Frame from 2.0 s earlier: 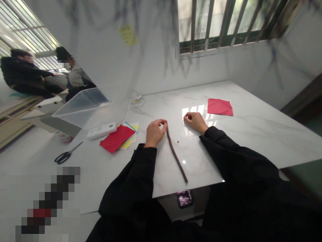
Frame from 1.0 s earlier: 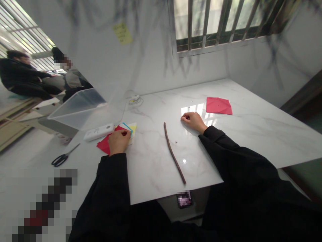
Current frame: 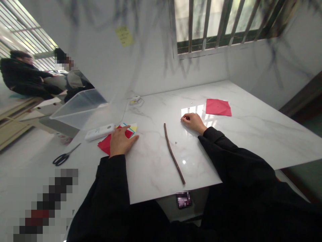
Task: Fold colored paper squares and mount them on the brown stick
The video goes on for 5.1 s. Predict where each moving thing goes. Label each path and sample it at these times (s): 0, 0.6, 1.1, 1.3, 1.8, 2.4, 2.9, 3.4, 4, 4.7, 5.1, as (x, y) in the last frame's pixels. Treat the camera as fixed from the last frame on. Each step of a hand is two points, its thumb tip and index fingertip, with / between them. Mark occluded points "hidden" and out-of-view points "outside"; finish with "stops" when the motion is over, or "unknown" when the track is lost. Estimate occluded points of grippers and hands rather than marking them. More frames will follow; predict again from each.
red paper square: (110, 142) (109, 140) (109, 140) (109, 140) (117, 135) (112, 117) (164, 120) (169, 122) (171, 117) (174, 119) (171, 116)
left hand: (134, 134)/(129, 127) (129, 135)/(128, 135) (128, 134)/(125, 136) (126, 133)/(125, 135) (121, 129)/(119, 134) (94, 105)/(92, 109) (146, 112)/(146, 117) (150, 115)/(151, 119) (160, 119)/(158, 117) (166, 119)/(162, 115) (165, 118)/(162, 116)
right hand: (182, 119)/(182, 120) (182, 118)/(182, 120) (182, 118)/(182, 120) (182, 118)/(182, 120) (183, 117)/(182, 119) (183, 115)/(182, 117) (182, 114)/(181, 118) (175, 120)/(174, 119) (178, 118)/(177, 119) (179, 116)/(181, 120) (186, 105)/(181, 117)

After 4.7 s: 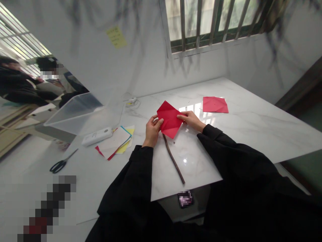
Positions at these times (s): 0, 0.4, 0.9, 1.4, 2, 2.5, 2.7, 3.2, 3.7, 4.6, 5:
red paper square: (170, 120) (168, 117) (170, 121) (171, 122) (172, 123) (174, 123) (178, 116) (179, 114) (178, 114) (174, 118) (165, 114)
left hand: (164, 120)/(160, 116) (162, 119)/(159, 116) (167, 121)/(163, 119) (168, 122)/(165, 120) (170, 123)/(166, 121) (170, 121)/(166, 119) (166, 121)/(163, 115) (175, 126)/(171, 119) (172, 122)/(169, 116) (174, 124)/(165, 113) (166, 120)/(163, 118)
right hand: (176, 116)/(179, 120) (183, 104)/(178, 117) (175, 117)/(175, 121) (174, 119)/(176, 122) (173, 122)/(174, 124) (173, 122)/(175, 124) (176, 114)/(178, 117) (178, 112)/(178, 114) (176, 114)/(177, 115) (173, 121)/(174, 120) (171, 123)/(174, 128)

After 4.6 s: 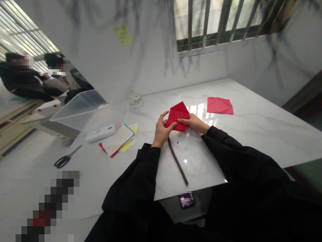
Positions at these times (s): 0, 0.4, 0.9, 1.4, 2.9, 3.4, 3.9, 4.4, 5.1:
red paper square: (179, 117) (169, 113) (167, 113) (171, 115) (172, 122) (174, 124) (175, 120) stops
left hand: (178, 123)/(169, 112) (170, 119)/(167, 117) (169, 117)/(167, 118) (173, 120)/(170, 121) (171, 121)/(163, 113) (174, 123)/(168, 115) (171, 119)/(171, 123) (173, 121)/(172, 122) (174, 121)/(174, 120)
right hand: (177, 120)/(178, 120) (175, 122)/(178, 127) (176, 122)/(178, 127) (176, 122)/(181, 127) (177, 117)/(175, 120) (175, 123)/(175, 125) (177, 119)/(176, 119) stops

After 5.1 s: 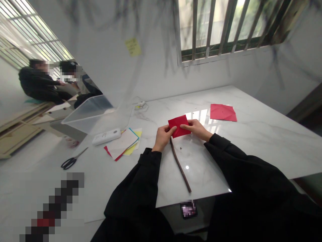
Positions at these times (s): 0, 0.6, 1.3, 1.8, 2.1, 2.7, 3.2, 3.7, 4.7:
red paper square: (179, 126) (178, 128) (166, 123) (170, 124) (170, 124) (172, 125) (174, 126) (175, 126) (177, 127)
small metal pin: (181, 149) (181, 149) (181, 149) (180, 140) (181, 134) (187, 120) (183, 123) (180, 127) (179, 127)
left hand: (178, 127)/(178, 125) (179, 127)/(178, 127) (165, 122)/(165, 123) (169, 123)/(168, 124) (170, 123)/(169, 125) (172, 125)/(170, 126) (173, 125)/(172, 126) (175, 126)/(174, 126) (179, 126)/(178, 125)
right hand: (180, 126)/(179, 126) (178, 128)/(178, 128) (182, 149)/(181, 149) (184, 140)/(180, 142) (183, 135)/(181, 136) (186, 120)/(187, 120) (182, 122)/(183, 123) (180, 127)/(180, 127) (179, 128)/(179, 128)

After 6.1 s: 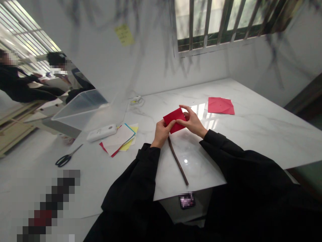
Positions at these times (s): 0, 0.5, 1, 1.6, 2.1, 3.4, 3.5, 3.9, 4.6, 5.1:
red paper square: (175, 120) (175, 121) (175, 121) (176, 121) (183, 114) (183, 123) (183, 123) (184, 123) (182, 123) (181, 123)
brown stick: (175, 156) (175, 156) (175, 156) (175, 156) (174, 157) (162, 155) stops
left hand: (177, 120)/(175, 119) (177, 120)/(176, 119) (177, 121)/(175, 119) (170, 116)/(174, 119) (167, 127)/(166, 121) (175, 126)/(177, 117) (176, 127)/(177, 118) (179, 129)/(181, 123) stops
right hand: (175, 121)/(179, 107) (175, 121)/(178, 115) (175, 121)/(177, 117) (176, 123)/(176, 119) (185, 114)/(183, 113) (182, 124)/(181, 123) (182, 125)/(181, 123) (182, 124)/(182, 123) (182, 124)/(180, 122) (181, 123)/(177, 118)

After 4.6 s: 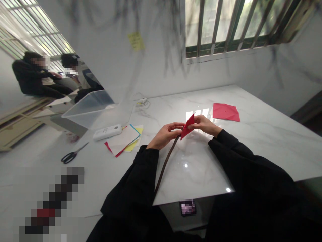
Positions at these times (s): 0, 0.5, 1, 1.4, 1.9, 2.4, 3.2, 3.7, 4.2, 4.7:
red paper square: (188, 127) (186, 126) (189, 121) (185, 116) (183, 115) (181, 112) (180, 113) (179, 113) (179, 112) (173, 110)
brown stick: (167, 159) (167, 159) (169, 151) (168, 148) (167, 148) (167, 147) (168, 146) (168, 146) (168, 146) (186, 146)
small metal pin: hidden hidden hidden (186, 115) (183, 114) (181, 113) (180, 113) (180, 113) (179, 111) (173, 109)
left hand: (184, 132)/(186, 126) (183, 131)/(185, 125) (183, 133)/(184, 128) (180, 128)/(180, 126) (178, 127)/(177, 124) (178, 126)/(177, 124) (177, 125)/(176, 123) (177, 125)/(176, 123) (177, 125)/(175, 122) (180, 125)/(177, 122)
right hand: (187, 128)/(185, 126) (186, 127)/(183, 122) (189, 120)/(189, 115) (191, 114)/(193, 111) (193, 120)/(191, 114) (192, 123)/(190, 126) (192, 123)/(190, 116) (192, 123)/(189, 123) (190, 124)/(188, 127) (179, 133)/(178, 138)

